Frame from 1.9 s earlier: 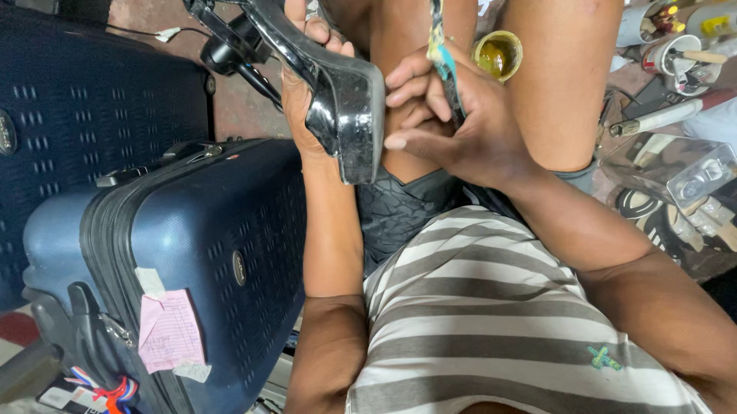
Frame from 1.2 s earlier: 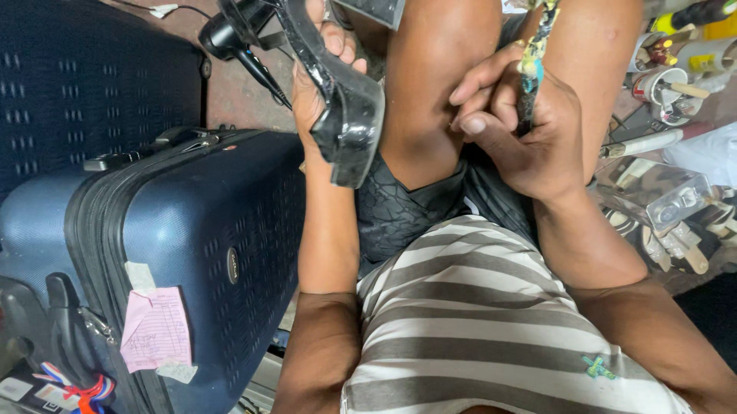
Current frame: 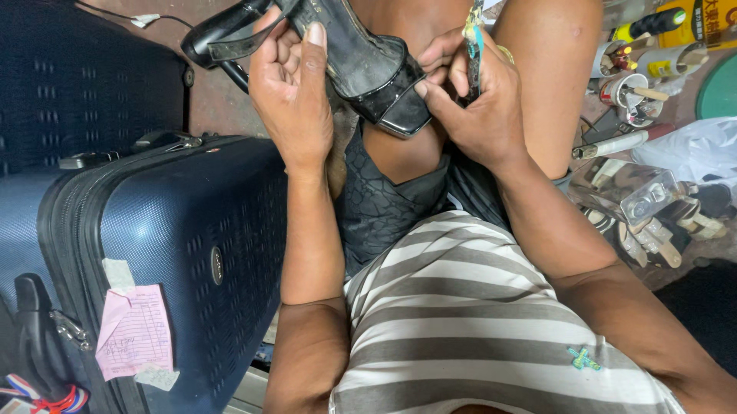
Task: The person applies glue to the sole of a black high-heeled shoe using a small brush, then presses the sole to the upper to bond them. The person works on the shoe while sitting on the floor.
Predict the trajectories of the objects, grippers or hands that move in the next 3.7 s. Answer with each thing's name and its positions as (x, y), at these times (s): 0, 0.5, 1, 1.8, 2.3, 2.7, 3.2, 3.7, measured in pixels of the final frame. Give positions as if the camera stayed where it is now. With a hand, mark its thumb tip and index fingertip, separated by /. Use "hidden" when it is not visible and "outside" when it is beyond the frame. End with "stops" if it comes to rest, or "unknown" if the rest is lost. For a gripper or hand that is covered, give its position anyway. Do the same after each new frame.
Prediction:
black high-heeled shoe: (351, 55) (357, 52) (383, 62) (385, 64) (382, 67) (381, 61) (347, 56) (297, 40)
glue-crusted teal and black brush: (473, 46) (478, 44) (467, 6) (465, 16) (460, 24) (457, 19) (607, 53) hidden
left hand: (314, 32)/(290, 5) (318, 39)/(292, 1) (349, 51)/(322, 9) (341, 60)/(337, 21) (376, 42)/(354, 15) (393, 53)/(355, 15) (364, 47)/(337, 15) (285, 17)/outside
right hand: (422, 86)/(432, 64) (433, 82)/(444, 69) (386, 34)/(442, 23) (405, 17)/(443, 26) (400, 24)/(426, 36) (401, 24)/(434, 36) (592, 18)/(563, 30) unknown

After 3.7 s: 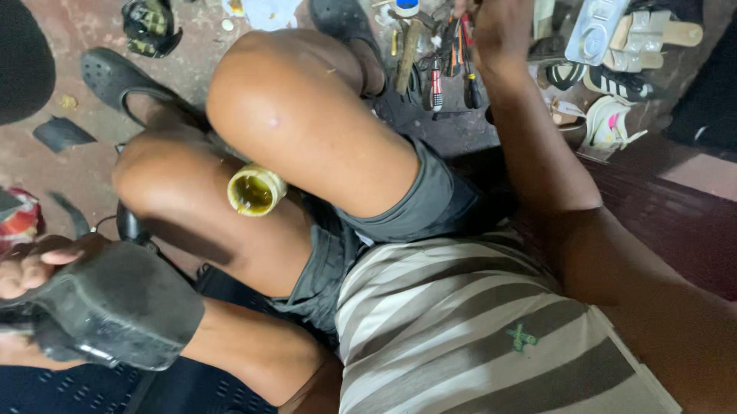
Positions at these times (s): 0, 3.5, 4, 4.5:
black high-heeled shoe: (63, 310) hidden (77, 248) (126, 240)
flat dark glue spreader: hidden hidden (431, 44) (399, 23)

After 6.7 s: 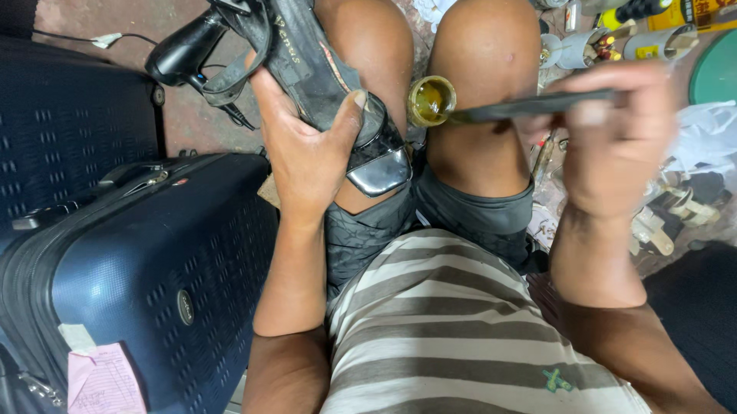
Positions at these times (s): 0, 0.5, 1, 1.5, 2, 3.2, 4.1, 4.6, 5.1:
black high-heeled shoe: (317, 78) (320, 75) (319, 76) (321, 79) (319, 78) (322, 74) (327, 77) (332, 80) (334, 81)
flat dark glue spreader: (532, 106) (622, 81) (392, 89) (387, 77) (385, 76) (374, 81) (397, 89) (396, 89) (394, 73)
left hand: (358, 96)/(280, 49) (362, 90)/(267, 45) (361, 88)/(269, 37) (363, 89)/(273, 42) (363, 90)/(274, 41) (364, 85)/(266, 40) (363, 105)/(281, 42) (336, 102)/(286, 43) (318, 90)/(286, 35)
right hand: (585, 104)/(581, 100) (716, 79)/(686, 48) (408, 105)/(428, 89) (402, 98)/(428, 85) (405, 100)/(428, 90) (409, 119)/(394, 104) (429, 114)/(421, 95) (441, 100)/(429, 86) (462, 98)/(425, 74)

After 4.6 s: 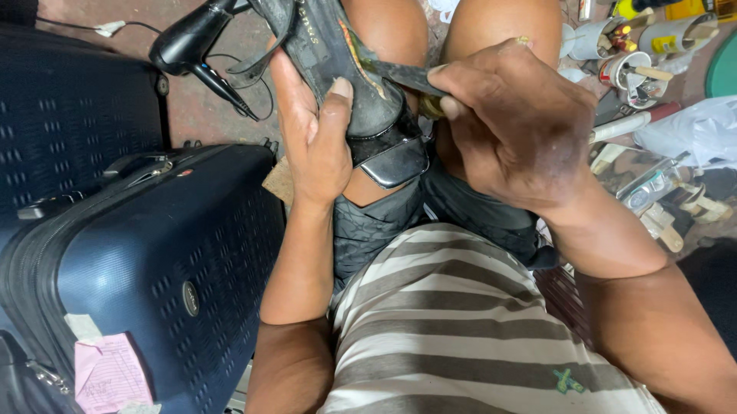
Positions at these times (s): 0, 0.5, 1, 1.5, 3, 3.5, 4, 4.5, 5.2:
black high-heeled shoe: (340, 69) (342, 69) (337, 65) (313, 68) (328, 74) (333, 68) (350, 76) stops
flat dark glue spreader: (409, 77) (407, 60) (582, 39) (451, 76) (632, 36) (470, 94) (395, 77) (378, 49) (393, 66)
left hand: (343, 91)/(293, 30) (325, 79)/(293, 21) (308, 69)/(313, 20) (293, 76)/(281, 18) (361, 58)/(292, 15) (363, 57)/(303, 17) (334, 64)/(313, 28) (323, 58)/(310, 19) (328, 58)/(306, 3)
right hand: (453, 89)/(443, 74) (475, 87)/(440, 61) (632, 42)/(622, 22) (463, 85)/(461, 66) (725, 47)/(668, 45) (500, 109)/(517, 84) (414, 90)/(422, 74) (422, 78)/(424, 62) (447, 96)/(433, 89)

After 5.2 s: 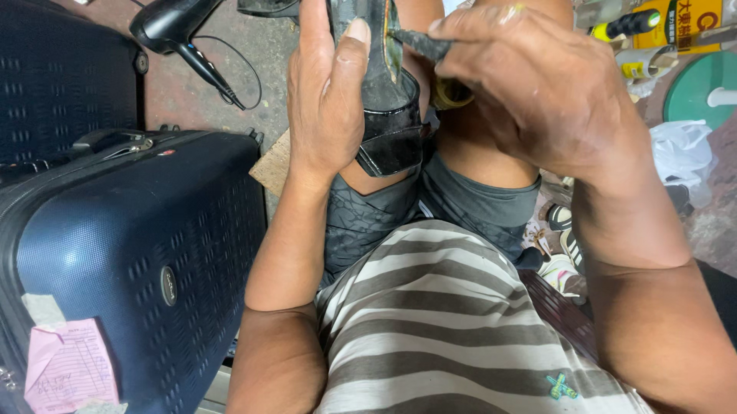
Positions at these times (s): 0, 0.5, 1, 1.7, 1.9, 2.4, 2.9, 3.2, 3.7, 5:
black high-heeled shoe: (375, 60) (376, 61) (375, 61) (382, 61) (381, 59) (379, 63) (374, 56) (410, 68) (407, 78) (398, 77)
flat dark glue spreader: (428, 46) (429, 30) (445, 40) (448, 17) (432, 61) (428, 41) (432, 31) (449, 73) hidden (531, 65)
left hand: (357, 34)/outside (355, 35)/outside (354, 34)/outside (363, 41)/outside (361, 38)/outside (358, 38)/outside (348, 40)/outside (391, 55)/(374, 1) (395, 42)/(389, 13) (380, 61)/(388, 23)
right hand: (478, 83)/(469, 72) (482, 68)/(479, 71) (504, 49)/(490, 70) (495, 62)/(486, 66) (478, 96)/(474, 101) (474, 83)/(460, 75) (483, 74)/(473, 68) (488, 124)/(479, 107) (474, 134)/(475, 99) (565, 49)/(565, 19)

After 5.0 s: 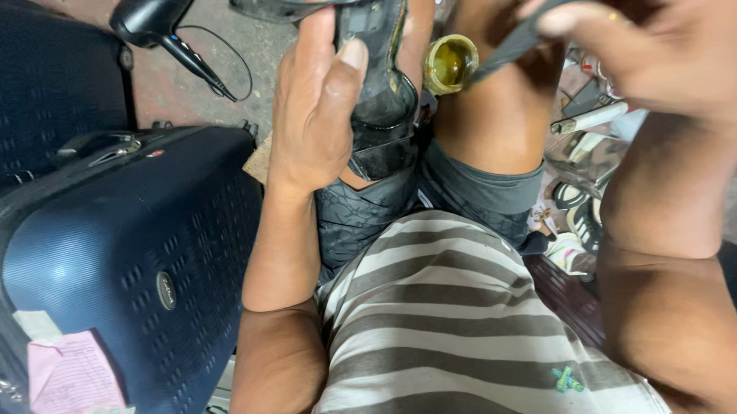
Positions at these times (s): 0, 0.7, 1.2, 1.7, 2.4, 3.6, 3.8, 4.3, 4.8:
black high-heeled shoe: (375, 67) (397, 75) (392, 89) (389, 79) (378, 61) (370, 56) (368, 54) (375, 53) (373, 49)
flat dark glue spreader: (518, 44) (430, 70) (417, 78) (411, 69) hidden (428, 24) (424, 40) (429, 13) hidden
left hand: (353, 52)/(362, 10) (375, 35)/(381, 16) (376, 35)/(387, 20) (360, 35)/(376, 22) (337, 21)/outside (324, 24)/outside (325, 26)/outside (333, 26)/outside (331, 13)/(372, 2)
right hand: (554, 24)/outside (487, 79)/(465, 53) (461, 69)/(432, 51) (467, 64)/(439, 46) unknown

